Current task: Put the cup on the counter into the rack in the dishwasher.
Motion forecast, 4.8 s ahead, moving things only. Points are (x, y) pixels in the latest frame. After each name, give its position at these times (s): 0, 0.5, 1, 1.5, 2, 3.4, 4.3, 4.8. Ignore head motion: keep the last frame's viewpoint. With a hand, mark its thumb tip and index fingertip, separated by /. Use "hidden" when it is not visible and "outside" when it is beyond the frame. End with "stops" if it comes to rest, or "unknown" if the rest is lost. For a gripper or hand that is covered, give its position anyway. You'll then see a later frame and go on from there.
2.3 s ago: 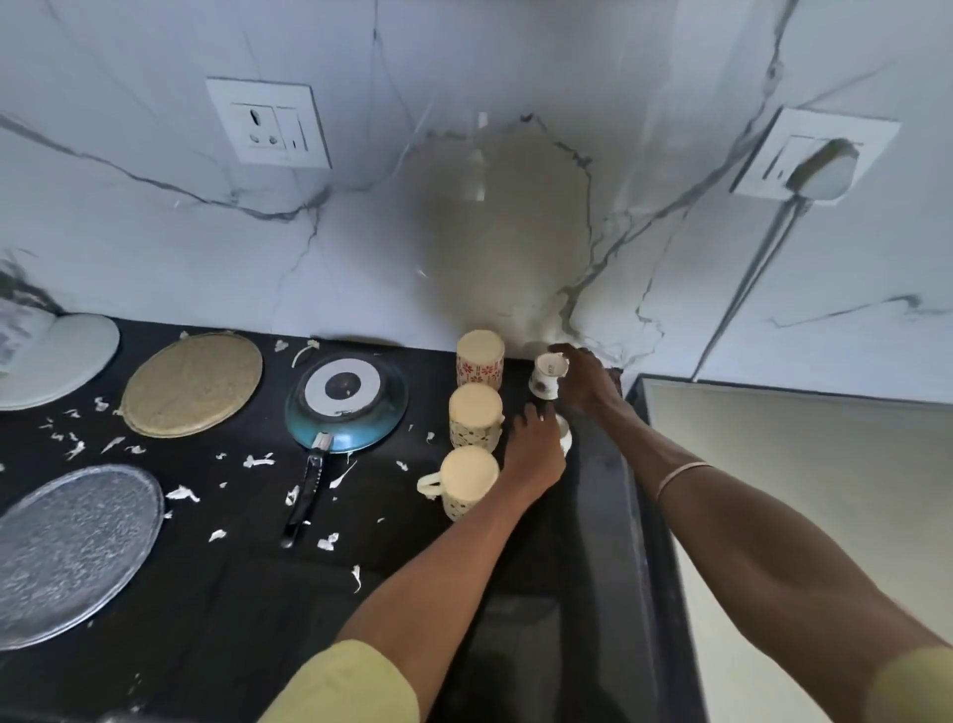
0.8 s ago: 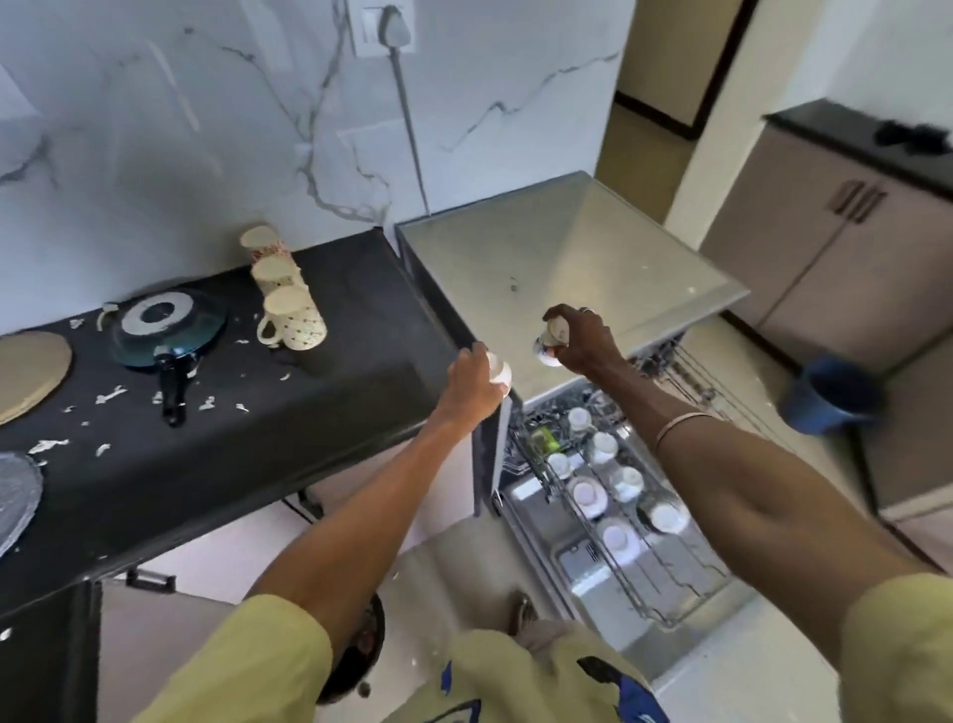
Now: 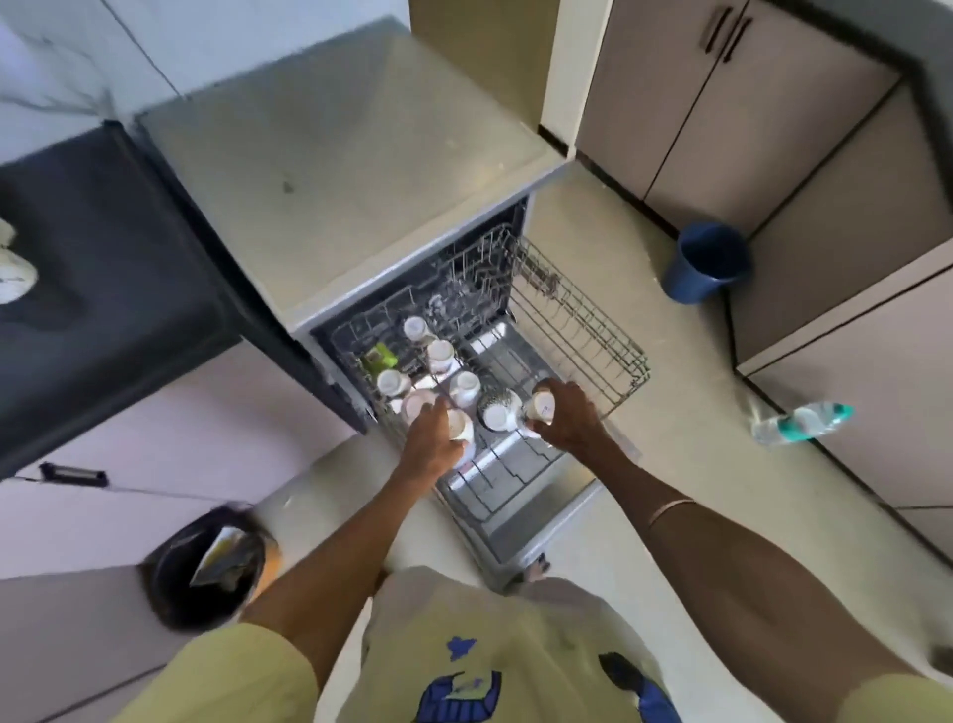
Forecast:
small white cup: (460, 429) (479, 476) (483, 486) (483, 482) (473, 485) stops
small white cup with handle: (539, 408) (517, 456) stops
cream polka-dot mug: (10, 276) (10, 276) (10, 276) (10, 276) (10, 276) outside (125, 237) (381, 284)
cream polka-dot mug: outside outside outside outside outside outside (41, 208) (271, 215)
left hand: (469, 442)/(444, 402) (483, 489)/(474, 452) (478, 496)/(474, 468) (478, 500)/(468, 471) (380, 419)/(376, 395) outside (35, 207)/outside (278, 239)/(240, 182)
right hand: (524, 426)/(539, 398) (507, 464)/(516, 440) (518, 468)/(514, 442) (527, 462)/(528, 431) (446, 378)/(452, 355) outside (68, 250)/(120, 197) (331, 296)/(394, 244)

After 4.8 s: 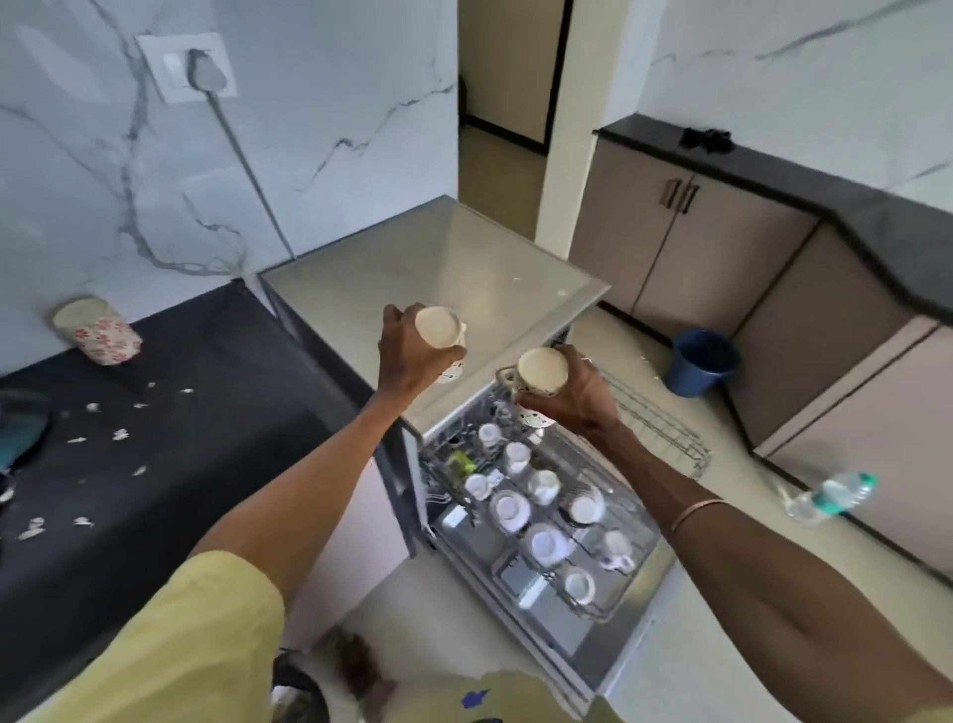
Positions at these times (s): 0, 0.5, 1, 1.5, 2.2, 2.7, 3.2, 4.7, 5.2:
cream polka-dot mug: (541, 385) (665, 410) (615, 374) (566, 370) (561, 368) (552, 369) stops
cream polka-dot mug: (441, 340) (576, 387) (564, 378) (540, 378) (543, 374) (539, 380) (550, 386) (577, 387) (577, 387)
left hand: (467, 355)/(432, 316) (597, 406)/(556, 359) (585, 397)/(550, 367) (555, 390)/(528, 373) (554, 384)/(538, 369) (554, 396)/(536, 383) (557, 399)/(540, 372) (571, 398)/(570, 368) (549, 385)/(548, 368)
right hand: (516, 395)/(551, 353) (643, 415)/(679, 388) (599, 376)/(630, 362) (554, 377)/(577, 362) (553, 376)/(573, 356) (551, 382)/(566, 345) (582, 381)/(585, 350) (609, 394)/(602, 380) (567, 383)/(563, 370)

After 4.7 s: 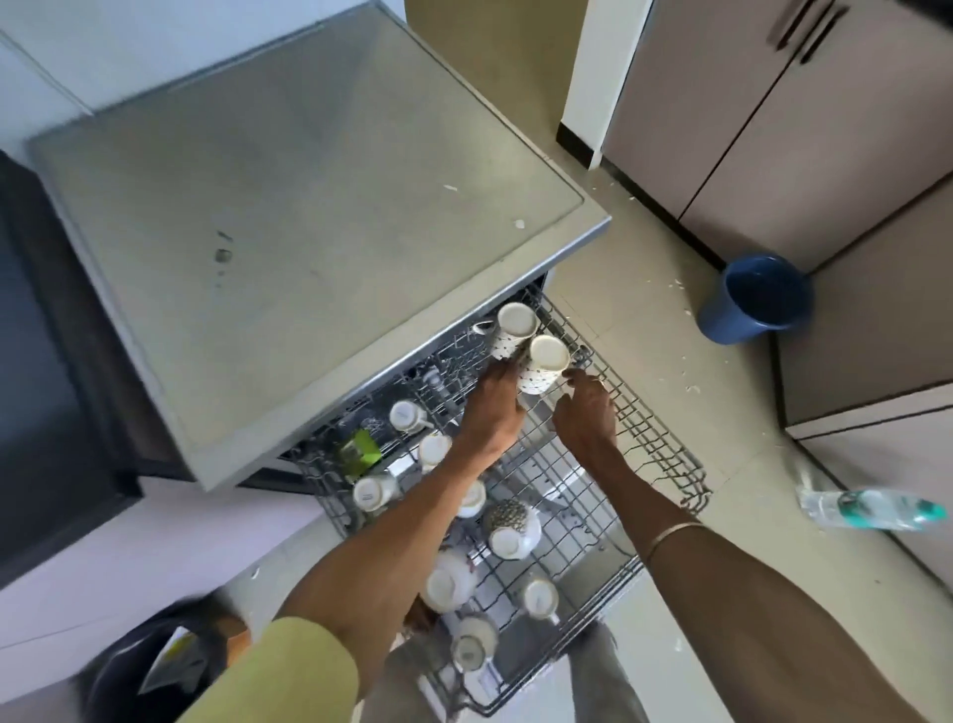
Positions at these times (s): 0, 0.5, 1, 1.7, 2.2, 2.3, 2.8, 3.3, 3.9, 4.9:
red floral mug: hidden outside outside outside outside outside outside outside (600, 482) (588, 394)
left hand: (509, 402)/(518, 354) (427, 431)/(437, 394) (36, 438)/(37, 391) outside outside outside outside outside (411, 458)/(434, 427) (471, 428)/(473, 391)
right hand: (569, 403)/(567, 375) (466, 423)/(471, 392) (134, 407)/(160, 364) outside outside outside outside outside (543, 515)/(654, 451) (565, 394)/(615, 383)

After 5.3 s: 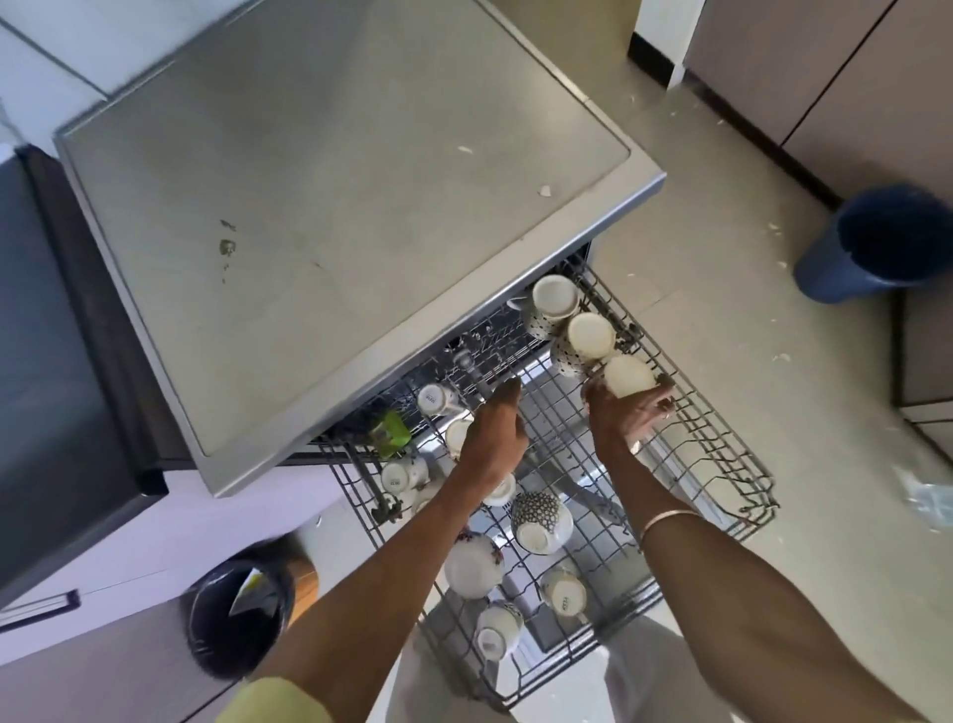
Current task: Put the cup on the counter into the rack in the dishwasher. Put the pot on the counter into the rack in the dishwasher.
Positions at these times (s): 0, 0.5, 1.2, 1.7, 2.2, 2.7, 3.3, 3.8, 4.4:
teal frying pan with black handle: outside outside outside outside outside outside outside outside (123, 377)
left hand: (517, 422)/(522, 374) (523, 412)/(512, 358) (372, 489)/(385, 457) outside outside outside outside outside (23, 518)/(17, 491)
right hand: (589, 387)/(659, 380) (610, 391)/(665, 385) (482, 470)/(517, 455) (47, 495)/(114, 440) outside outside outside outside (274, 506)/(312, 455)

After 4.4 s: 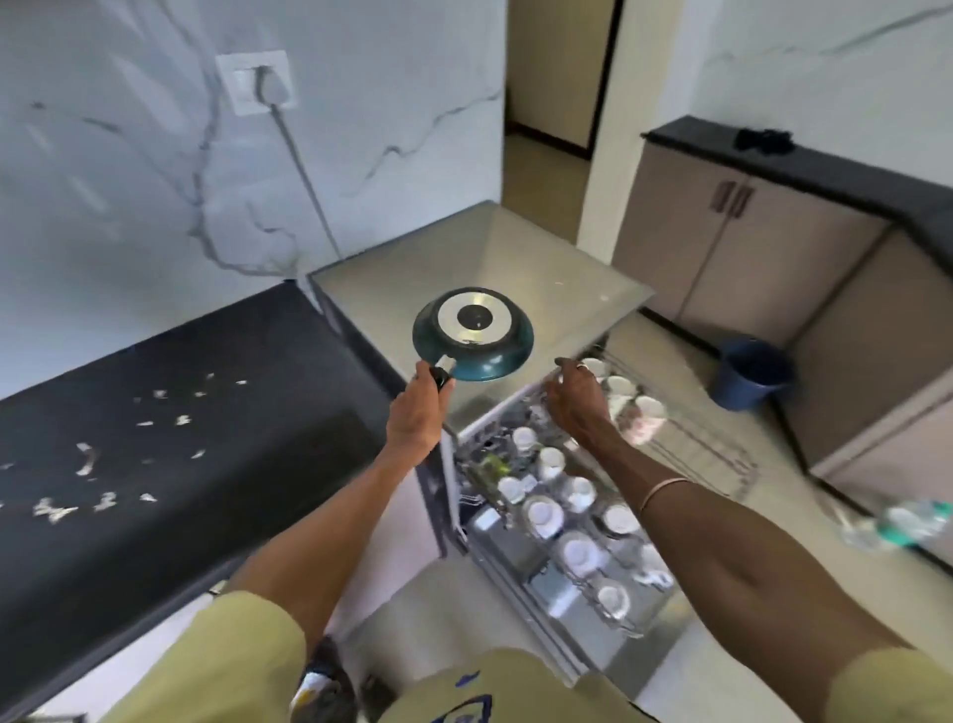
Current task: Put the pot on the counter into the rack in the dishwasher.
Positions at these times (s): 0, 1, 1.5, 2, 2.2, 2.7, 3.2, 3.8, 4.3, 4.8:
teal frying pan with black handle: (474, 332) (678, 453) (682, 477) (676, 487) (675, 487) (664, 495) (666, 491) (545, 373) stops
upper dishwasher wire rack: (603, 484) (603, 484) (603, 484) (603, 484) (603, 484) (603, 484) (603, 484) (603, 484) (599, 465) (589, 460)
left hand: (452, 376)/(430, 376) (662, 475)/(644, 474) (673, 504)/(660, 496) (669, 513)/(656, 503) (666, 511)/(653, 500) (662, 533)/(649, 514) (666, 537)/(657, 521) (689, 561)/(672, 559) (681, 587)/(682, 579) (666, 598)/(666, 579)
right hand: (552, 381)/(561, 364) (776, 492)/(778, 482) (766, 493)/(760, 481) (755, 499)/(750, 487) (752, 506)/(747, 494) (746, 507)/(745, 495) (740, 509)/(737, 493) (721, 511)/(707, 505) (722, 526)/(706, 534) (706, 520)/(693, 527)

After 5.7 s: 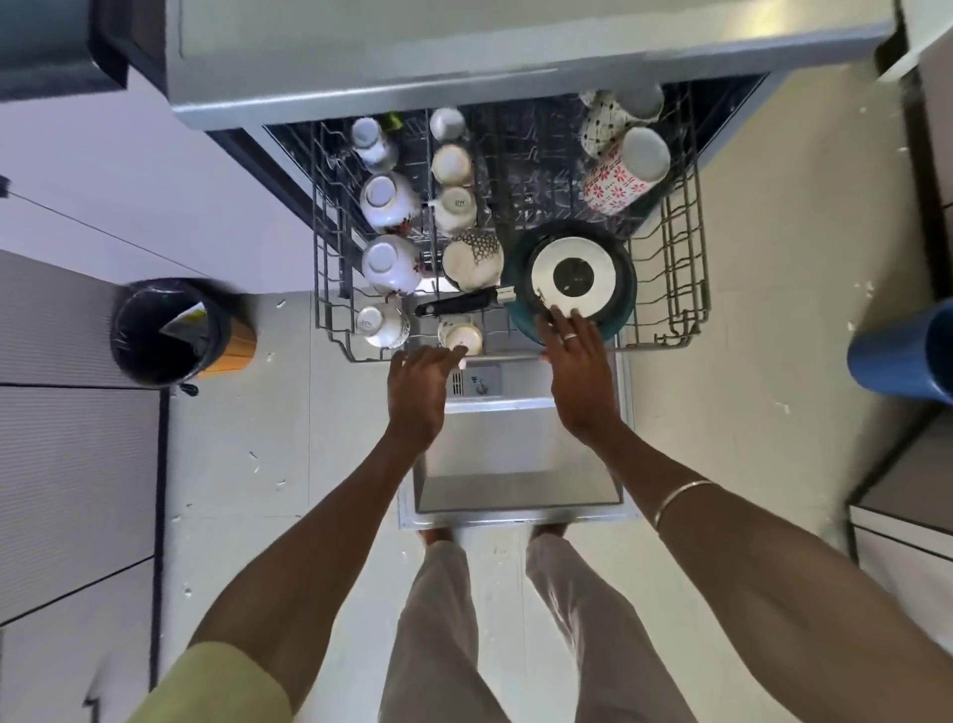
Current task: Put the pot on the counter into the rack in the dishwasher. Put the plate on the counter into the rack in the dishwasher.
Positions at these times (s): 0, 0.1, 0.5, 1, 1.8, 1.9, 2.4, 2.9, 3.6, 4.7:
upper dishwasher wire rack: (509, 224) (510, 208) (508, 187) (504, 172) (498, 141) stops
lower dishwasher wire rack: hidden hidden hidden (501, 229) (501, 229) (501, 229) (501, 229) (501, 229) (499, 253) (512, 373)
left hand: (429, 384)/(456, 351) (431, 357)/(461, 323) (420, 295)/(454, 258) (412, 203)/(451, 158) (417, 194)/(453, 147) (409, 190)/(441, 138) (437, 268)/(453, 251) (471, 245)/(476, 218) (464, 295)/(478, 292) (465, 509)/(490, 487)
right hand: (566, 355)/(548, 322) (569, 326)/(561, 284) (559, 264)/(558, 216) (534, 181)/(540, 129) (560, 178)/(549, 112) (581, 182)/(572, 116) (592, 245)/(570, 216) (536, 248)/(530, 218) (550, 298)/(540, 289) (558, 501)/(549, 480)

